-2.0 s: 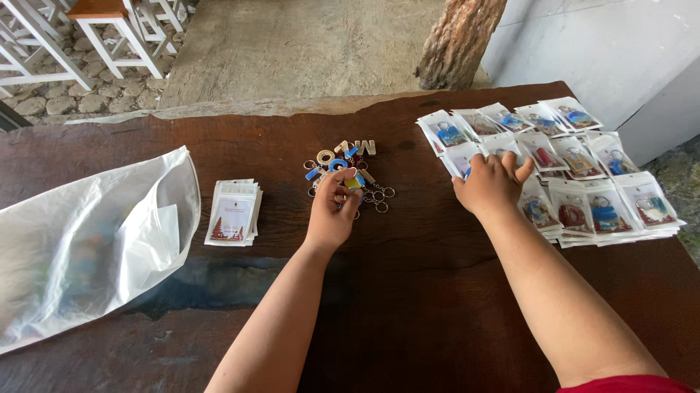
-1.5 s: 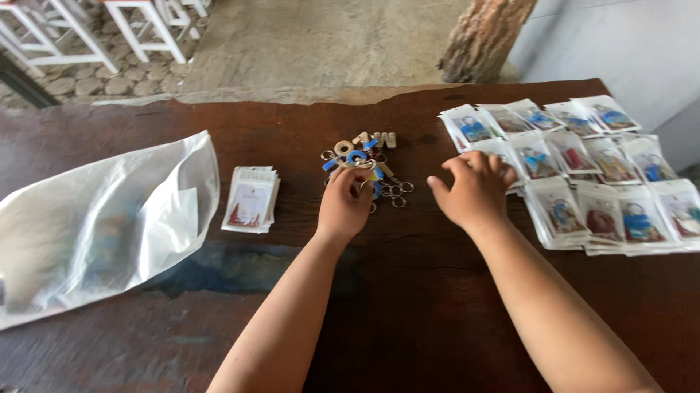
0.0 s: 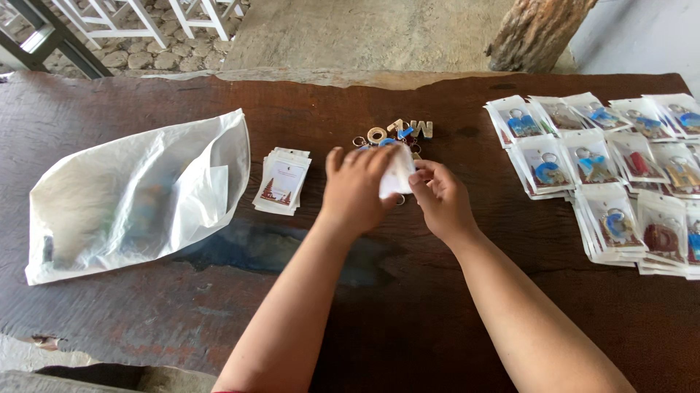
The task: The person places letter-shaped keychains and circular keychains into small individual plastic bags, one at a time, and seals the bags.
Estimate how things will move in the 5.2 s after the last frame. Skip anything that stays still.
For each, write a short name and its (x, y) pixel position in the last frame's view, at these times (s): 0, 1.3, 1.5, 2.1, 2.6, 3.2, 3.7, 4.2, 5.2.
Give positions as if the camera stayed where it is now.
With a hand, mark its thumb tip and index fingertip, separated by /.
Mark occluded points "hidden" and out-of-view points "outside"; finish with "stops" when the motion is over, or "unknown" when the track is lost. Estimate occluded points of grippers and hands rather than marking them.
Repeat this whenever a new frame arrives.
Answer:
small printed zip bag: (397, 172) (420, 156) (421, 157) (420, 164) (412, 155) (406, 160) (372, 170) (375, 168) (371, 175)
left hand: (394, 199)/(394, 146) (415, 187)/(419, 170) (414, 185)/(415, 179) (406, 184)/(406, 181) (408, 185)/(408, 180) (372, 154)/(407, 150) (355, 154)/(381, 142) (352, 154)/(382, 136) (358, 153)/(381, 145)
right hand: (412, 179)/(415, 167) (422, 175)/(424, 187) (419, 173)/(423, 187) (415, 180)/(421, 193) (426, 181)/(424, 189) (413, 181)/(412, 192) (389, 188)/(392, 202) (396, 192)/(402, 200) (371, 219)/(376, 182)

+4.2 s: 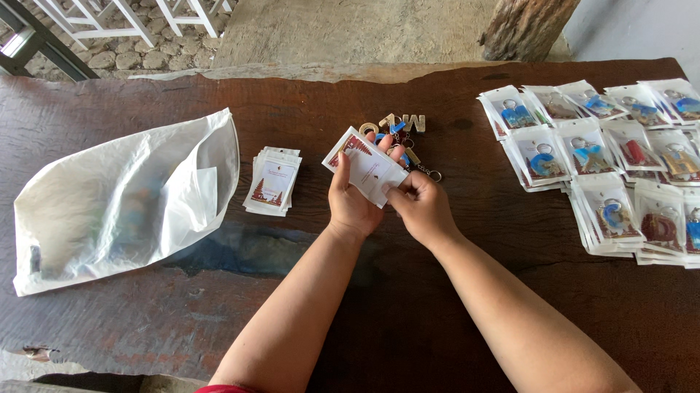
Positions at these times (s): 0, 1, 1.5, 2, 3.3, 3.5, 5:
small printed zip bag: (365, 166) (362, 172) (361, 172) (361, 168) (336, 167) stops
wooden letter I keychain: (412, 157) hidden hidden hidden (430, 155) (431, 158) (376, 183)
left hand: (342, 151)/(372, 131) (349, 151)/(372, 141) (358, 150)/(374, 145) (379, 154)/(386, 154) (338, 147)/(344, 142) (339, 148)/(344, 141) (323, 144)/(340, 138)
right hand: (389, 189)/(396, 196) (363, 218)/(367, 179) (360, 228)/(367, 178) (361, 231)/(366, 176) (419, 177)/(422, 163) (431, 171)/(429, 153) (383, 186)/(379, 178)

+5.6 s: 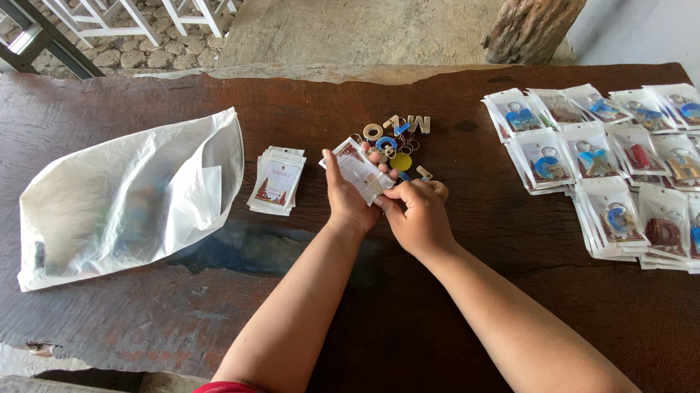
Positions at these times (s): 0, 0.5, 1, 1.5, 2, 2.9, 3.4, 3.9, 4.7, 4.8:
small printed zip bag: (357, 170) (360, 171) (369, 173) (367, 172) (370, 172) (372, 169) (388, 157) (428, 175) (402, 187) (402, 188)
wooden letter I keychain: (373, 182) (358, 175) (368, 169) (367, 169) (369, 170) (371, 167) (380, 163) (430, 191) (404, 203) (404, 204)
left hand: (325, 150)/(368, 141) (320, 157)/(372, 141) (345, 152)/(386, 146) (354, 151)/(382, 144) (366, 153)/(390, 146) (375, 155)/(392, 145) (372, 152)/(369, 151) (398, 165)/(375, 139) (413, 172)/(406, 173) (415, 174)/(407, 174)
right hand: (379, 200)/(387, 193) (358, 225)/(369, 178) (355, 228)/(380, 170) (357, 228)/(379, 168) (360, 230)/(376, 169) (362, 227)/(377, 167) (399, 180)/(405, 164) (445, 158)/(463, 148) (418, 170)/(416, 174) (417, 170)/(416, 176)

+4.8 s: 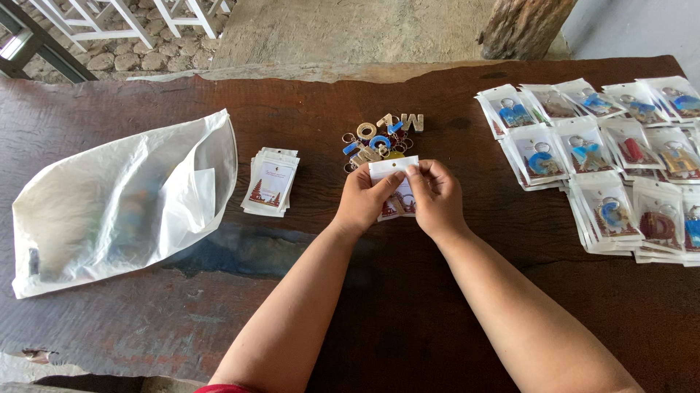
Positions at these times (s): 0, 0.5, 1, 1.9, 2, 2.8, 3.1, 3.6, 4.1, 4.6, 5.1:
small printed zip bag: (395, 187) (393, 192) (396, 187) (402, 188) (402, 187) (407, 186) (411, 186) (412, 191) (404, 168) (403, 160) (402, 161)
wooden letter I keychain: (397, 203) (394, 208) (398, 204) (402, 205) (403, 205) (407, 203) (409, 202) (409, 206) (400, 186) (401, 177) (400, 180)
left hand: (407, 173)/(400, 173) (407, 174)/(403, 174) (403, 173)/(399, 172) (401, 170)/(395, 175) (400, 170)/(395, 175) (403, 171)/(398, 176) (406, 170)/(403, 173) (402, 173)/(400, 174) (390, 163)/(390, 172) (374, 157)/(383, 170) (386, 157)/(396, 183)

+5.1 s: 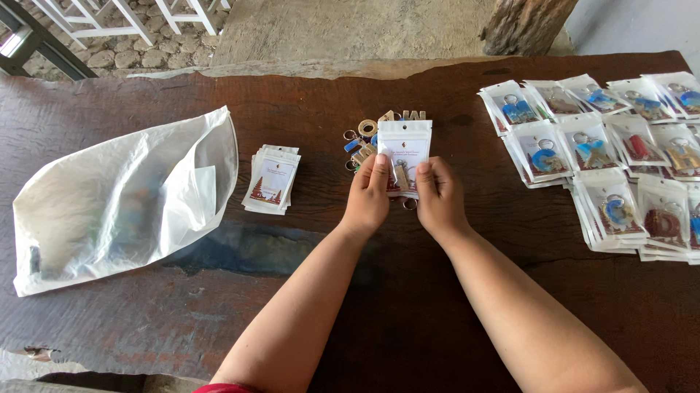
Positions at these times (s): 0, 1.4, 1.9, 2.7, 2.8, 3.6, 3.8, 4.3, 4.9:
small printed zip bag: (404, 158) (400, 188) (403, 183) (422, 175) (416, 170) (515, 194) (542, 211) (561, 216) (561, 219)
wooden letter I keychain: (401, 177) (403, 203) (403, 201) (422, 193) (420, 188) (518, 212) (541, 226) (551, 227) (563, 229)
left hand: (388, 154)/(397, 180) (397, 166)/(396, 175) (384, 158)/(398, 178) (419, 172)/(414, 182) (413, 167)/(408, 180) (423, 180)/(440, 183) (418, 178)/(439, 183) (416, 177)/(438, 188) (428, 194)/(429, 188)
right hand: (421, 160)/(416, 181) (422, 164)/(417, 175) (433, 159)/(423, 183) (447, 150)/(442, 162) (441, 154)/(453, 153) (497, 224)/(528, 207) (526, 239)/(551, 229) (504, 253)/(545, 236) (457, 225)/(477, 209)

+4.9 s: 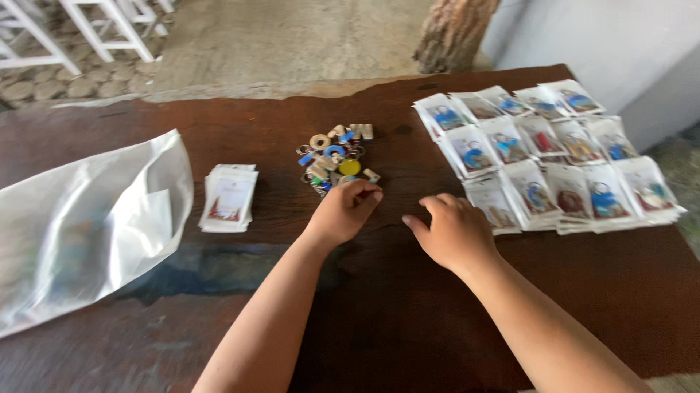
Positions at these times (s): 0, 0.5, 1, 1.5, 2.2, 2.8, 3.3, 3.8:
small printed zip bag: (229, 200) (239, 178) (238, 182) (344, 177) (349, 155) (361, 162) (365, 159) (360, 165)
left hand: (379, 194)/(380, 190) (253, 190)/(224, 180) (248, 202)/(212, 173) (337, 203)/(341, 152) (358, 186)/(357, 172) (351, 179)/(355, 176) (351, 177)/(355, 171) (343, 178)/(341, 178)
right hand: (408, 220)/(423, 204) (350, 181)/(353, 181) (344, 185)/(349, 188) (350, 173)/(354, 166) (355, 165)/(364, 177) (351, 168)/(362, 180) (357, 171)/(364, 179) (359, 176)/(363, 183)

